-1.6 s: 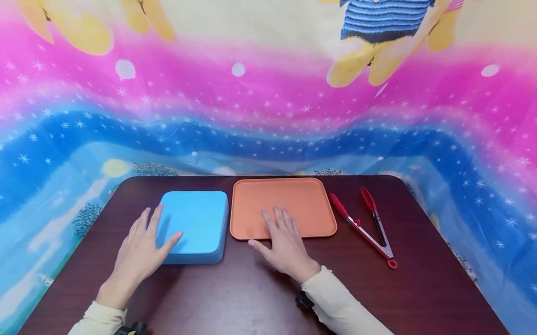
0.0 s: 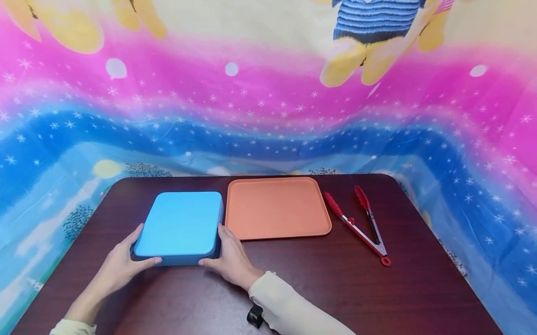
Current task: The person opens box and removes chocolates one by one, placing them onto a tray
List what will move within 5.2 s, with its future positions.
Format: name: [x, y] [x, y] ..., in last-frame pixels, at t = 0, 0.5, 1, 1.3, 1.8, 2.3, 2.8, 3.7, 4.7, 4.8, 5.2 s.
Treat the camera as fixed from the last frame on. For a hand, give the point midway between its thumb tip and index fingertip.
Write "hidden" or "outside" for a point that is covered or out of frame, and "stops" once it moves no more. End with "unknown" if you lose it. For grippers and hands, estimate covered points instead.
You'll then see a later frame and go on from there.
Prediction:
blue square box lid: [180, 223] [180, 223] [180, 223] [180, 222] [181, 223] [180, 223] [180, 221] [180, 218] [181, 205] stops
left hand: [151, 240] [152, 239] [153, 240] [152, 240] [153, 240] [153, 240] [153, 239] [153, 234] [152, 218] [151, 217] [139, 210]
right hand: [211, 241] [211, 239] [209, 239] [210, 238] [210, 237] [210, 237] [210, 234] [211, 232] [214, 217] [216, 214] [220, 221]

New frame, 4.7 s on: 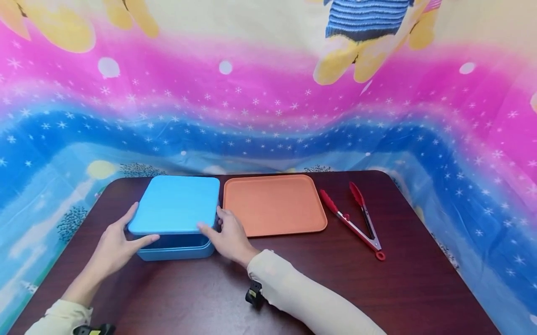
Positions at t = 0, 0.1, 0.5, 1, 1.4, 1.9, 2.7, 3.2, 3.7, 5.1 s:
blue square box lid: [176, 204] [176, 203] [176, 206] [181, 211] [185, 220] [183, 240] [176, 285] [173, 299] [174, 288] [172, 285]
left hand: [147, 217] [147, 216] [134, 209] [143, 220] [149, 234] [144, 249] [138, 288] [131, 301] [136, 292] [124, 230]
right hand: [210, 215] [212, 213] [217, 219] [224, 220] [228, 226] [225, 248] [219, 290] [217, 305] [216, 285] [247, 255]

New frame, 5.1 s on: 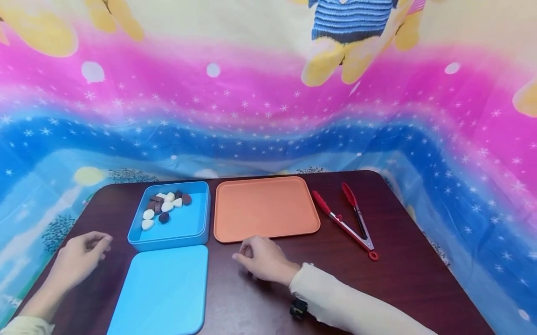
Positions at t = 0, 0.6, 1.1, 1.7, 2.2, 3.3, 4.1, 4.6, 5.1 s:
red and steel tongs: [350, 221] [350, 221] [350, 221] [349, 218] [352, 208] [299, 208] [261, 207] [236, 205] [214, 208]
left hand: [112, 236] [130, 213] unknown
right hand: [239, 258] [289, 233] [339, 217] [357, 224] [359, 215] [310, 213] [269, 212] [243, 209] [223, 214]

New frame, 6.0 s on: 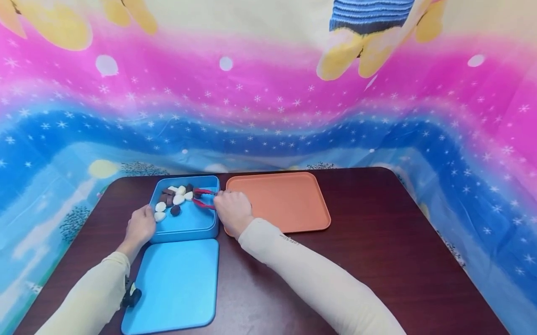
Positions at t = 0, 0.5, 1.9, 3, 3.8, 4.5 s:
red and steel tongs: [214, 200] [211, 200] [241, 197] [265, 197] [269, 196] [268, 186]
brown oval chocolate: [198, 194] [197, 194] [208, 181] [235, 188] [240, 190] [243, 189]
right hand: [224, 207] [220, 207] [248, 203] [271, 205] [277, 204] [279, 199]

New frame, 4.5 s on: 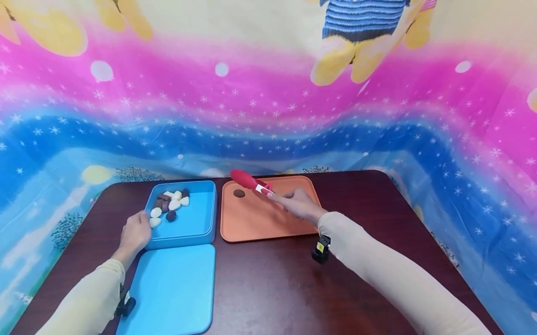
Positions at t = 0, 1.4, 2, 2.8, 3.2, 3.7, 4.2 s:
red and steel tongs: [264, 190] [246, 201] [230, 207] [220, 207] [216, 207] [210, 209] [206, 214]
right hand: [275, 203] [255, 211] [241, 215] [229, 215] [222, 212] [215, 212] [208, 219]

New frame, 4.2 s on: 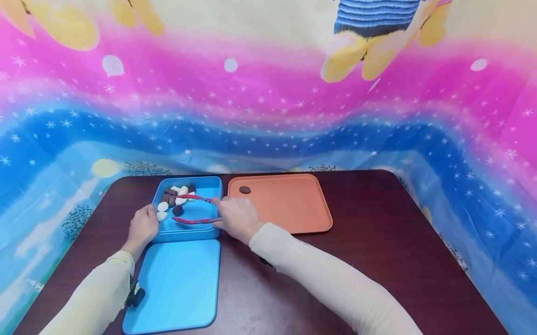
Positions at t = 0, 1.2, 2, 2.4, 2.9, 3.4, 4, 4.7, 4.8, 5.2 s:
red and steel tongs: [212, 210] [208, 211] [211, 208] [223, 206] [244, 207] [264, 212] [268, 218] [271, 215] [271, 215] [273, 211]
dark round chocolate: [178, 210] [181, 208] [178, 199] [189, 195] [215, 194] [236, 197] [240, 208] [243, 207] stops
right hand: [215, 215] [213, 218] [217, 214] [231, 213] [256, 214] [276, 217] [279, 227] [281, 223] [282, 222] [284, 219]

